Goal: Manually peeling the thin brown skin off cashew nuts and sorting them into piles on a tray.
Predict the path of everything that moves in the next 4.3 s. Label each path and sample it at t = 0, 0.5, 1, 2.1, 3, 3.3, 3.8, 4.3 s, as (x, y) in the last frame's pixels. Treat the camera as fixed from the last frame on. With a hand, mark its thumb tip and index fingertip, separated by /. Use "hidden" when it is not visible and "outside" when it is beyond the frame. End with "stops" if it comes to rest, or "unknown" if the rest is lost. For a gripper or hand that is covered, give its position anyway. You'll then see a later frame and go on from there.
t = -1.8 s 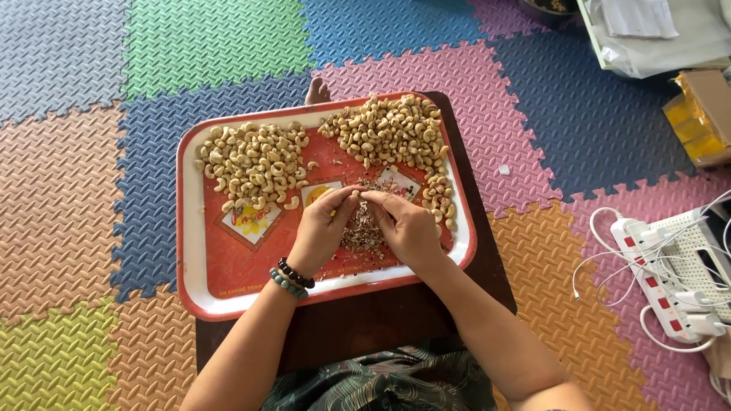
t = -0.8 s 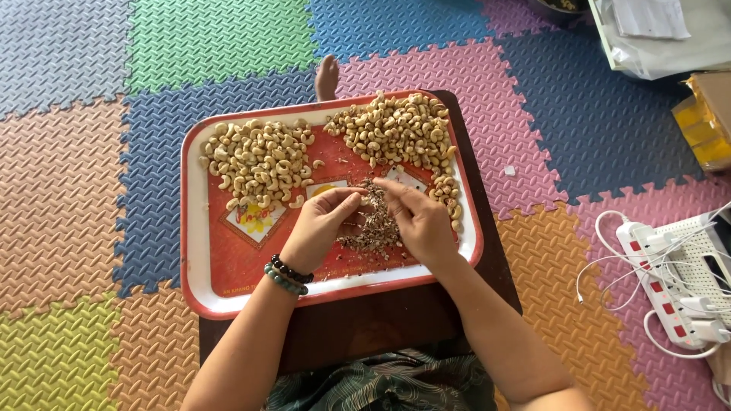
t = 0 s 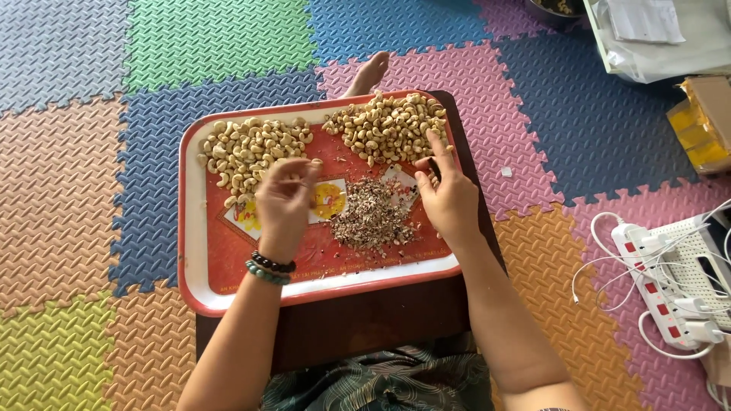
small black-handled peeling knife: (435, 170) (410, 175) (404, 187) (392, 209) (394, 210) (395, 209) (461, 179) (409, 199)
cashew nut: hidden hidden (377, 192) (363, 196) (362, 194) (363, 197) hidden hidden
left hand: (315, 167)/(312, 161) (340, 195)/(352, 181) (351, 202)/(359, 185) (355, 195)/(357, 190) (365, 201)/(355, 180) (365, 205)/(356, 181) (309, 173)/(306, 158) (377, 213)/(374, 181)
right hand: (420, 176)/(433, 130) (402, 176)/(397, 140) (374, 196)/(380, 148) (367, 202)/(360, 188) (371, 206)/(363, 194) (374, 208)/(364, 198) (446, 187)/(451, 145) (382, 199)/(396, 156)

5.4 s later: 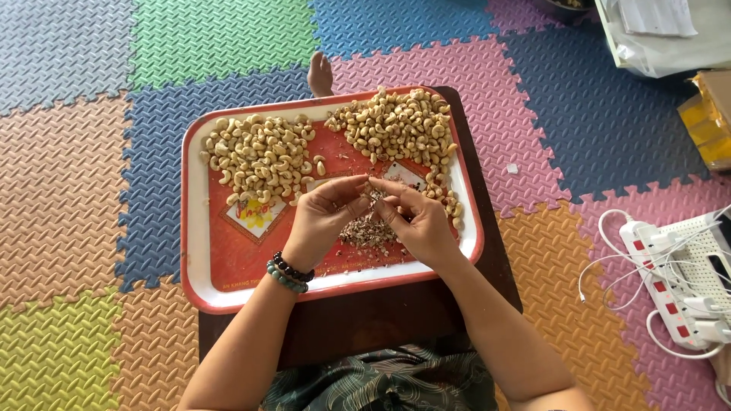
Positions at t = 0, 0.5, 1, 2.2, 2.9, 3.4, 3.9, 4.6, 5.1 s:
left hand: (365, 200)/(362, 177) (366, 203)/(362, 188) (364, 202)/(358, 177) (361, 200)/(362, 183) (358, 199)/(361, 187) (351, 189)/(355, 181) stops
right hand: (379, 204)/(370, 181) (373, 205)/(365, 185) (380, 203)/(369, 185) (375, 201)/(367, 184) (381, 200)/(367, 186) (374, 204)/(362, 192) (379, 205)/(369, 193) (373, 208)/(363, 197) (370, 205)/(360, 194)

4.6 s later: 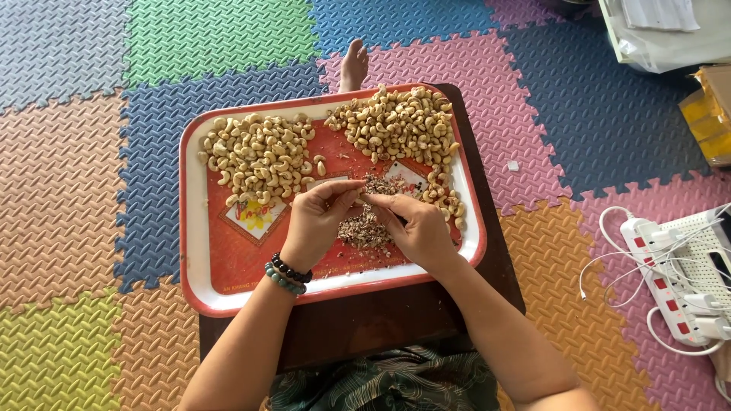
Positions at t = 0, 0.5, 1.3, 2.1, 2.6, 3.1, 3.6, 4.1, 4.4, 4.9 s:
small black-handled peeling knife: (399, 217) (398, 215) (398, 212) (399, 211) (455, 236) (399, 213) (456, 235) (400, 213) stops
left hand: (352, 193)/(359, 183) (351, 192)/(358, 183) (351, 191)/(356, 180) (362, 203)/(361, 183) (365, 203)/(361, 192) (365, 209)/(361, 187) (364, 206)/(358, 190) (369, 208)/(363, 187) (368, 207)/(362, 186) (363, 197)/(363, 188)

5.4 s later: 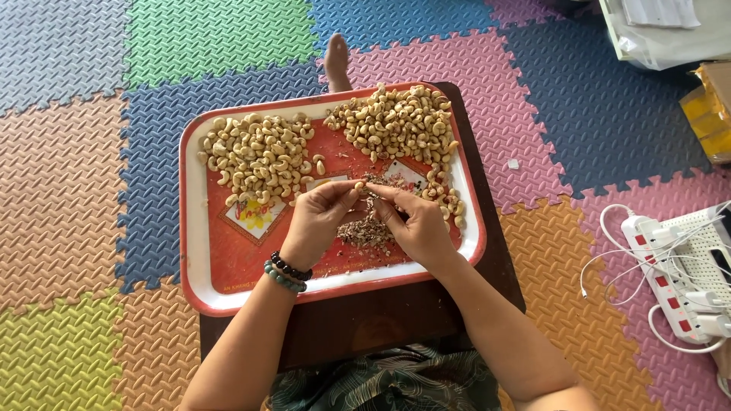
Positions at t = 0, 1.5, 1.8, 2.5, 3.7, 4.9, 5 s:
left hand: (350, 191)/(357, 184) (359, 199)/(361, 181) (361, 200)/(361, 182) (369, 207)/(358, 174) (361, 203)/(356, 187) (359, 200)/(360, 187) (358, 197)/(360, 185)

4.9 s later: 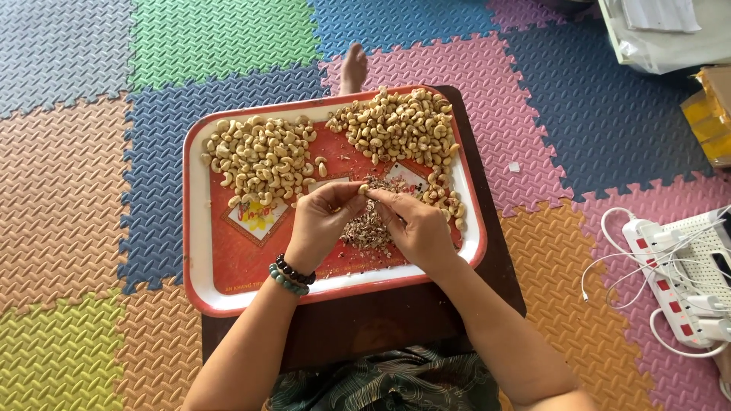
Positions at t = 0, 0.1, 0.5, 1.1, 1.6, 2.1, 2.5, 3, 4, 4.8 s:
small black-handled peeling knife: (400, 217) (400, 216) (403, 210) (456, 238) (404, 214) (436, 197) (458, 185) (434, 189) (403, 212) (403, 217)
cashew nut: hidden hidden hidden hidden hidden hidden hidden (400, 190) (365, 194) (363, 193)
left hand: (360, 200)/(361, 187) (359, 197)/(361, 186) (359, 195)/(361, 188) (359, 195)/(363, 190) (359, 197)/(360, 183) (359, 196)/(360, 183) (311, 167)/(308, 140) (376, 207)/(376, 174) (364, 203)/(361, 182) (365, 203)/(361, 186)
right hand: (376, 205)/(365, 192) (378, 204)/(367, 192) (382, 202)/(368, 191) (376, 207)/(363, 185) (377, 207)/(372, 188) (380, 206)/(366, 193) (435, 187)/(451, 142) (404, 198)/(425, 139) (377, 208)/(371, 190) (377, 209)/(365, 195)

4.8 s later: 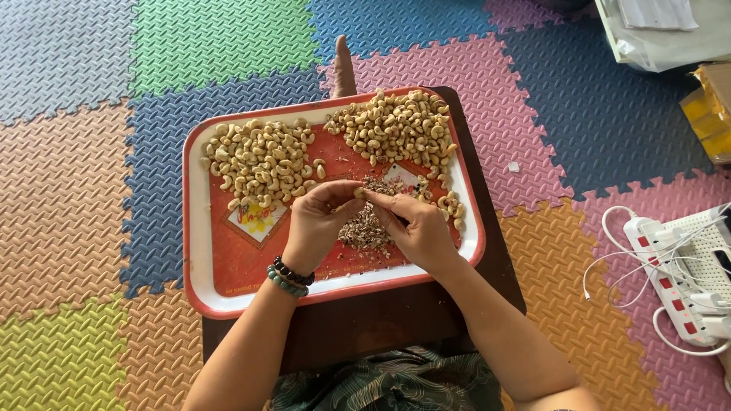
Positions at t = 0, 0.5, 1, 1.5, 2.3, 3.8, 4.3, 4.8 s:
right hand: (373, 209)/(362, 195) (375, 210)/(363, 197) (373, 208)/(361, 198) (375, 206)/(364, 198) (380, 199)/(368, 187) stops

